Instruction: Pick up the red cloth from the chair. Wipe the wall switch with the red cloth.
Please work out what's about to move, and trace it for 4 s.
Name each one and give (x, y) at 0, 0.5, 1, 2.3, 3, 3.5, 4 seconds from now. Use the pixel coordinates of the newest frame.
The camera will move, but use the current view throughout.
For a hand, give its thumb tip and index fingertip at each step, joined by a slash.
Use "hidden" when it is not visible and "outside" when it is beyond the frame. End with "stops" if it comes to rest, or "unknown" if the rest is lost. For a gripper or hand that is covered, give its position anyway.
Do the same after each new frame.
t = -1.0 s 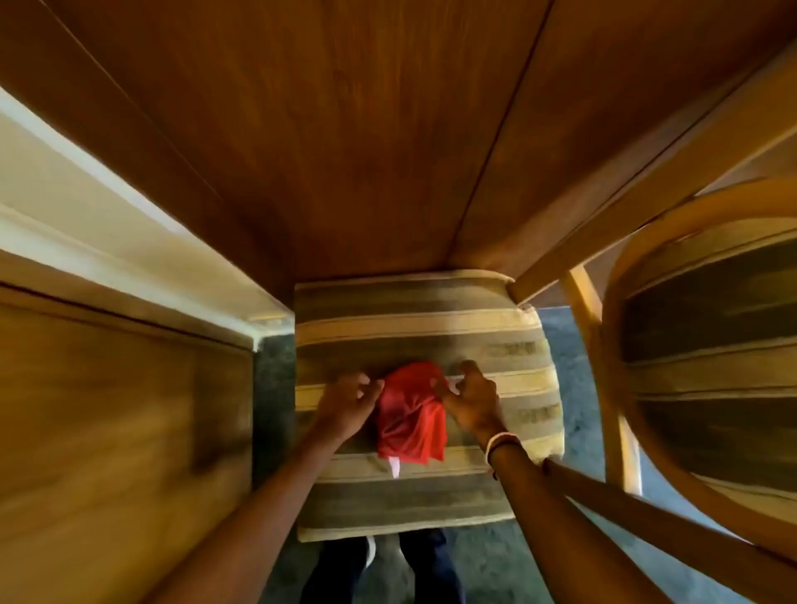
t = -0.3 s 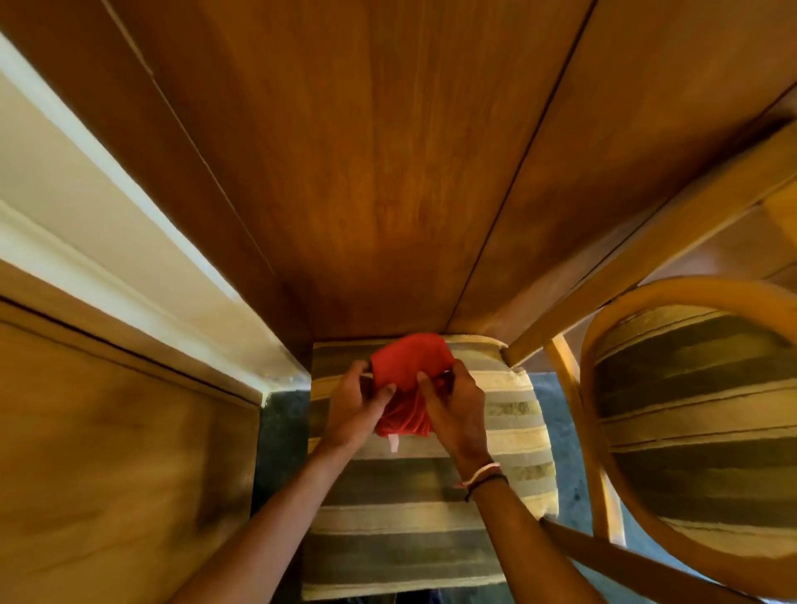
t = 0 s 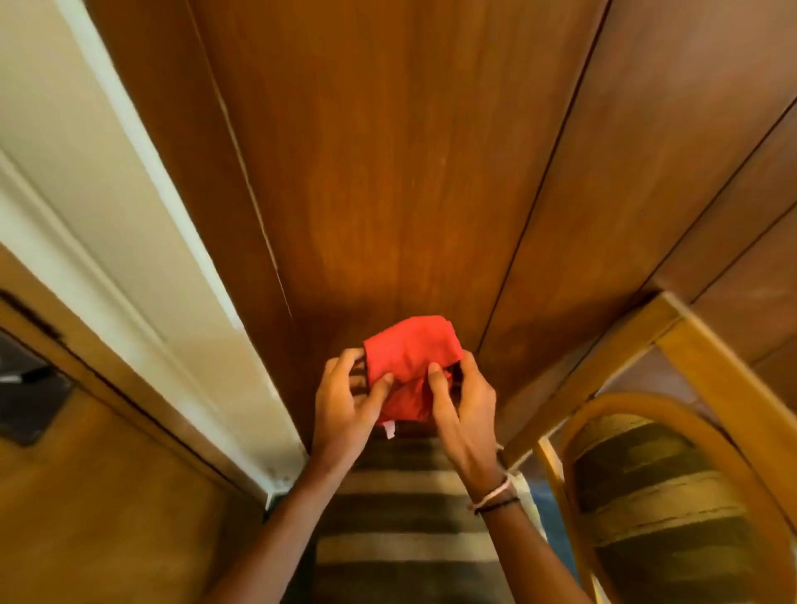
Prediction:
red cloth: (412, 366) outside outside outside outside outside outside
left hand: (388, 375)/(374, 356) outside unknown
right hand: (434, 363)/(433, 355) outside outside outside outside outside outside

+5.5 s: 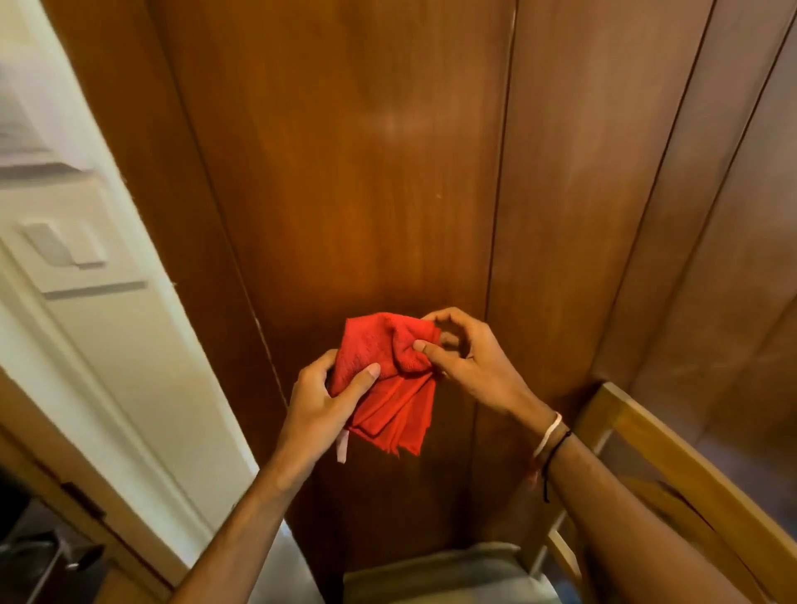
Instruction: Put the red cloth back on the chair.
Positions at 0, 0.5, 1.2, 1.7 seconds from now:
red cloth: (387, 379) (426, 572) outside outside
left hand: (379, 366)/(374, 362) (408, 550)/(407, 548) outside outside
right hand: (416, 346)/(418, 328) (445, 536)/(458, 536) outside outside

